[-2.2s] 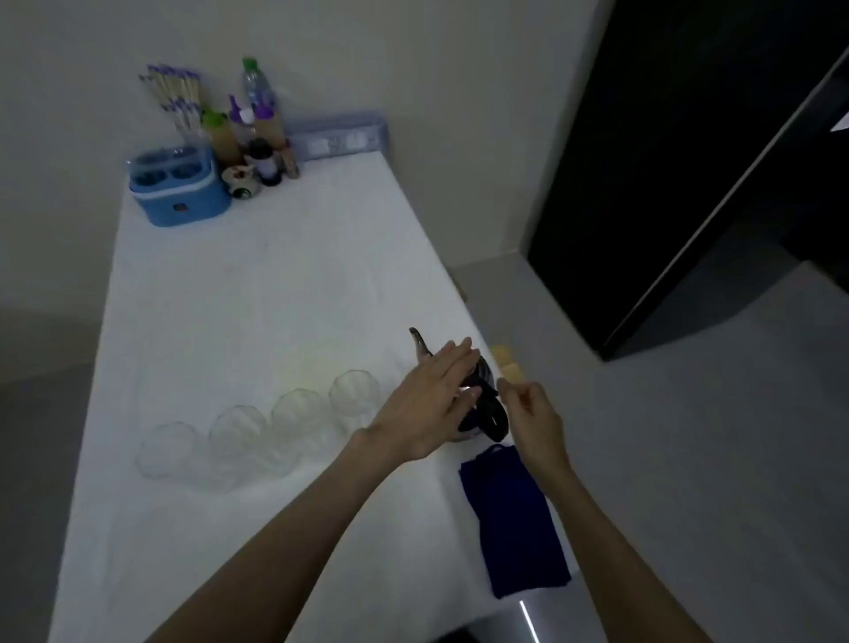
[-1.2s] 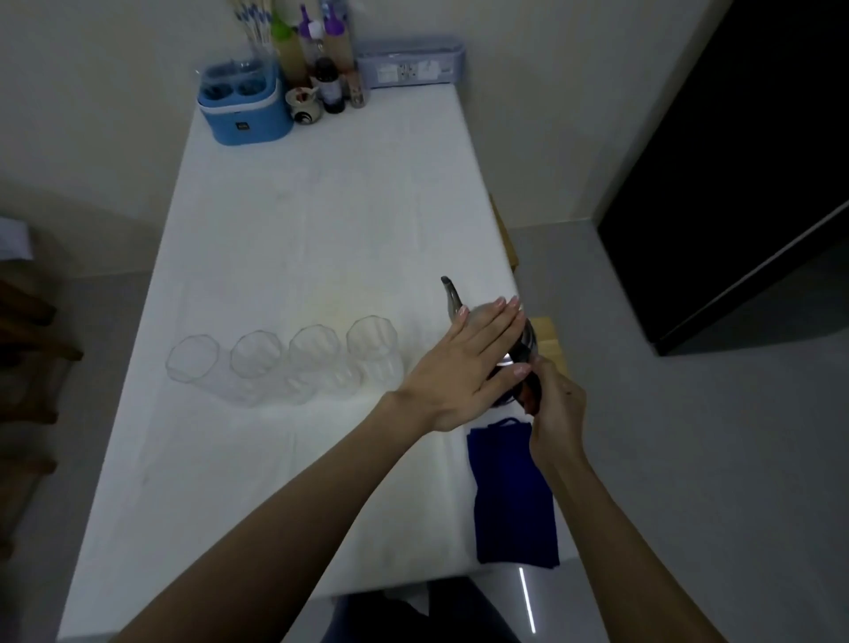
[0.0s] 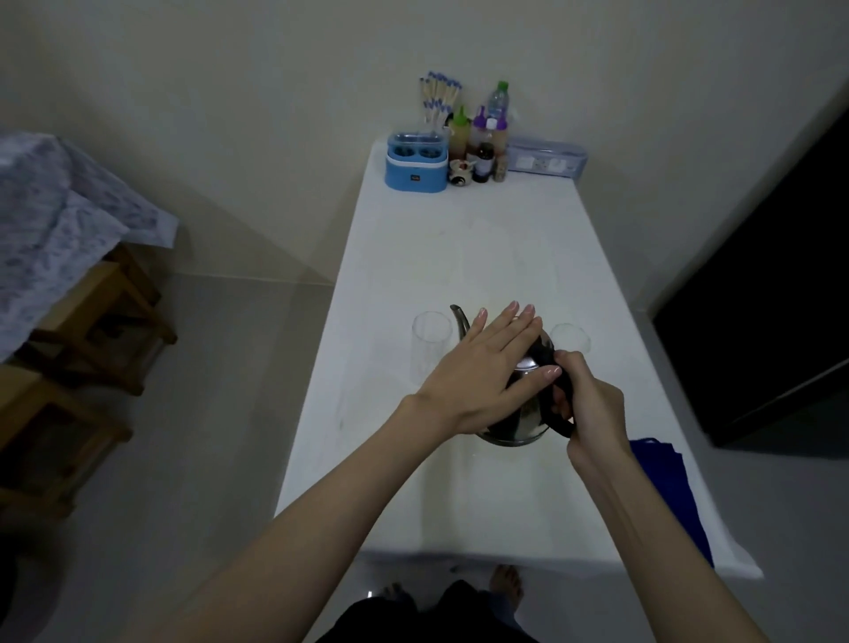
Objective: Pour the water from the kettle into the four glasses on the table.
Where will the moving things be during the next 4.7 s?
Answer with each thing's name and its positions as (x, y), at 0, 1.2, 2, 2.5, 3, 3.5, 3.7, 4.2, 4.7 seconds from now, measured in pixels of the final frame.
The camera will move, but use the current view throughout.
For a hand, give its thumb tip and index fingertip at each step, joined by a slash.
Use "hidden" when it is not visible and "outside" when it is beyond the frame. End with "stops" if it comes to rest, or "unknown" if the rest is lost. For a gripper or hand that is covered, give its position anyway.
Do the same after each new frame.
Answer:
steel gooseneck kettle: (515, 387) (529, 384) (534, 384) (532, 386) (532, 379) stops
left hand: (547, 367)/(534, 317) (539, 344)/(521, 307) (542, 345)/(522, 307) (540, 345)/(520, 306) (539, 339)/(516, 301) (533, 337)/(513, 300) (532, 336)/(512, 301) (531, 340)/(511, 304) (530, 344)/(514, 305)
right hand: (554, 354)/(551, 380) (550, 322)/(550, 357) (552, 319)/(552, 356) (549, 318)/(551, 356) (548, 311)/(551, 351) (542, 309)/(546, 348) (541, 309)/(545, 348) (539, 311)/(543, 352) (543, 322)/(546, 360)

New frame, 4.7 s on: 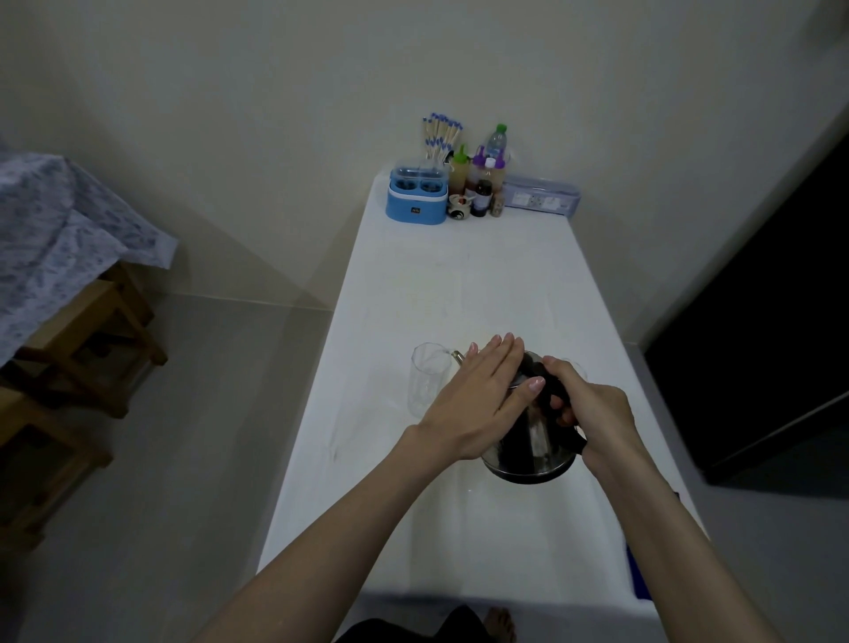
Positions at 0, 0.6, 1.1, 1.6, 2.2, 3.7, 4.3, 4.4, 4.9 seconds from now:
steel gooseneck kettle: (528, 418) (547, 423) (584, 424) (608, 411) (618, 403) (616, 401) (616, 404) (616, 404) (611, 413)
left hand: (532, 381)/(516, 341) (571, 397)/(555, 350) (583, 386)/(557, 351) (600, 376)/(567, 342) (606, 370)/(571, 337) (602, 366)/(569, 333) (600, 367)/(566, 335) (600, 369)/(567, 335) (604, 374)/(572, 340)
right hand: (544, 358)/(547, 396) (582, 377)/(582, 410) (590, 355)/(596, 402) (602, 341)/(607, 386) (606, 333)/(615, 378) (603, 329)/(610, 374) (602, 333)/(610, 377) (602, 333)/(611, 378) (610, 342)/(614, 389)

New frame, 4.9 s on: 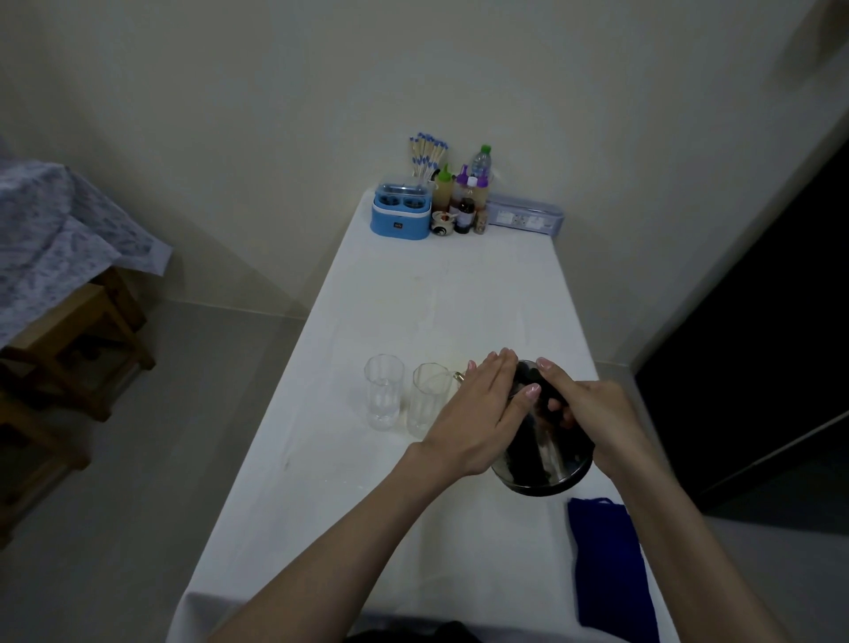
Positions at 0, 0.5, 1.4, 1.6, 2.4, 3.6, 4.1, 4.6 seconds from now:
steel gooseneck kettle: (539, 428) (543, 440) (597, 432) stops
left hand: (529, 389)/(508, 354) (582, 410)/(556, 363) (582, 393)/(556, 356) (586, 391)/(560, 354) (583, 389)/(557, 352) (579, 390)/(555, 353) (581, 393)/(555, 356) (582, 396)/(558, 358)
right hand: (540, 357)/(544, 405) (579, 391)/(570, 415) (586, 357)/(592, 398) (593, 354)/(596, 391) (588, 350)/(592, 384) (584, 350)/(588, 386) (587, 353)/(593, 393) (590, 357)/(604, 412)

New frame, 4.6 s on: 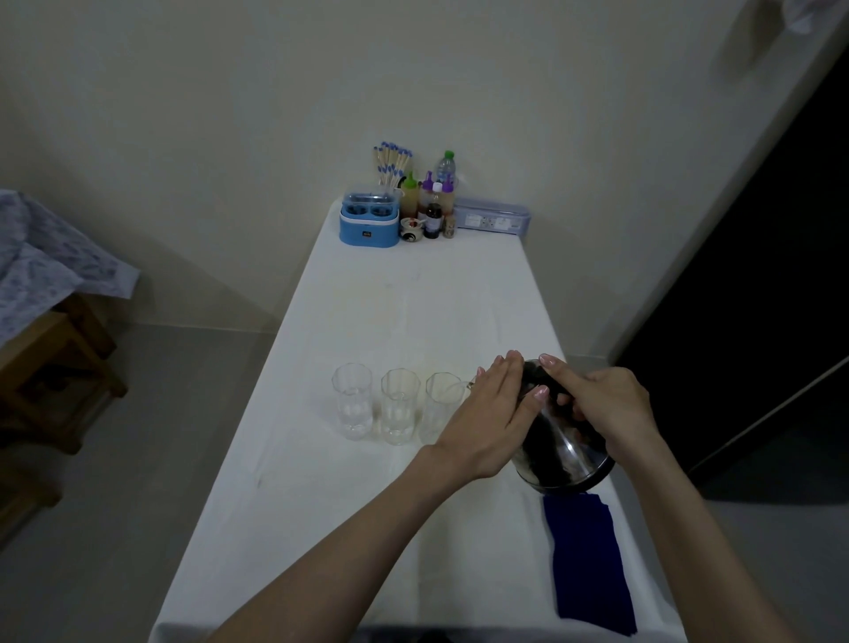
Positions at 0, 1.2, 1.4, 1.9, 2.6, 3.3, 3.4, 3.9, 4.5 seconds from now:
steel gooseneck kettle: (556, 427) (580, 428) (595, 424) (611, 413) (614, 410) (615, 409) (614, 409) (609, 410) (599, 408)
left hand: (536, 390)/(515, 355) (597, 393)/(565, 351) (588, 392)/(560, 355) (585, 384)/(557, 353) (585, 379)/(558, 348) (586, 373)/(561, 343) (587, 374)/(560, 342) (578, 373)/(555, 343) (570, 373)/(549, 344)
right hand: (543, 352)/(559, 404) (595, 367)/(594, 405) (592, 361)/(600, 404) (587, 347)/(606, 391) (585, 339)/(612, 387) (586, 329)/(598, 371) (586, 330)/(596, 371) (579, 329)/(604, 375) (569, 328)/(596, 378)

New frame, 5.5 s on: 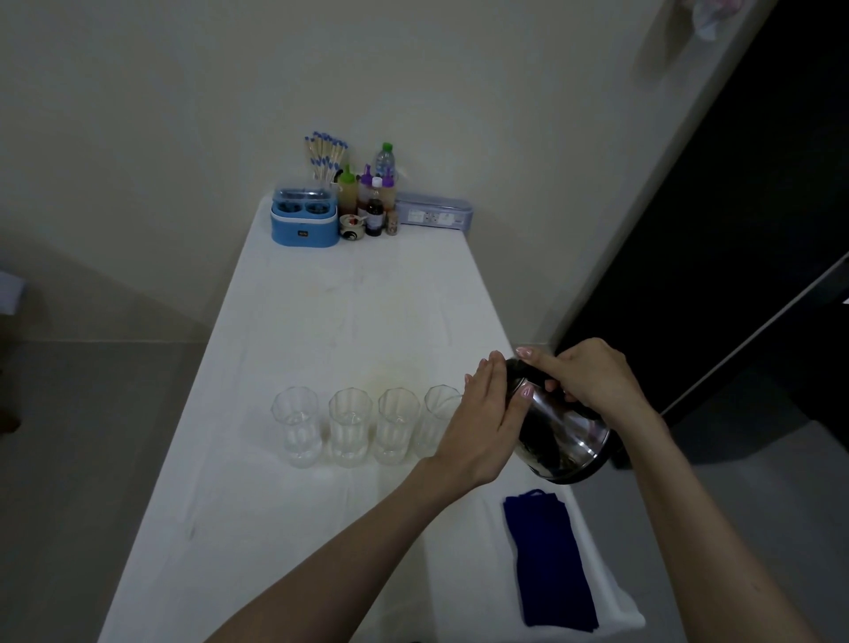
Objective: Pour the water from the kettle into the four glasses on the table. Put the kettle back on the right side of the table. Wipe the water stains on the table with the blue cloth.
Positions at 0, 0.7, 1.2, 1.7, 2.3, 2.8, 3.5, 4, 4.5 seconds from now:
steel gooseneck kettle: (552, 422) (551, 422) (551, 423) (553, 425) (550, 433) (540, 429) (526, 424) (518, 422) (518, 422)
dark blue cloth: (549, 559) (549, 559) (549, 559) (549, 559) (549, 559) (549, 559) (549, 559) (547, 550) (513, 543)
left hand: (522, 387)/(498, 356) (519, 389)/(496, 357) (521, 389)/(495, 358) (523, 393)/(497, 360) (540, 406)/(516, 368) (572, 421)/(558, 379) (556, 427)/(542, 393) (492, 512)/(480, 470) (344, 599)/(321, 558)
right hand: (518, 345)/(549, 392) (514, 346)/(546, 393) (513, 348)/(545, 394) (516, 349)/(547, 397) (543, 372)/(558, 418) (595, 402)/(566, 429) (570, 418)/(549, 431) (518, 542)/(540, 520) (501, 546)/(502, 516)

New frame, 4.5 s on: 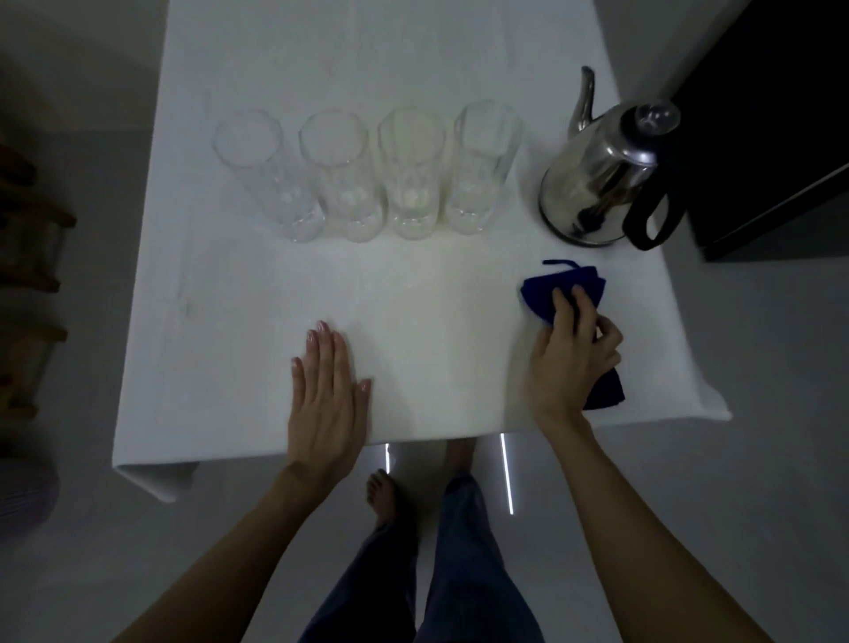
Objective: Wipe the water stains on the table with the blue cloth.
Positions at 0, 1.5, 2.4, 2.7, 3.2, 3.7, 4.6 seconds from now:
dark blue cloth: (573, 331) (551, 288) (527, 296) (380, 319) (461, 299) (405, 413) (429, 312)
left hand: (360, 380)/(332, 339) (347, 384)/(318, 343) (301, 361)/(268, 325) (279, 358)/(246, 324) (272, 360)/(244, 326) (238, 366)/(213, 337) (213, 381)/(182, 351)
right hand: (556, 334)/(563, 301) (532, 275)/(546, 246) (509, 283)/(524, 254) (365, 338)/(354, 309) (437, 291)/(444, 262) (406, 417)/(374, 404) (419, 302)/(420, 273)

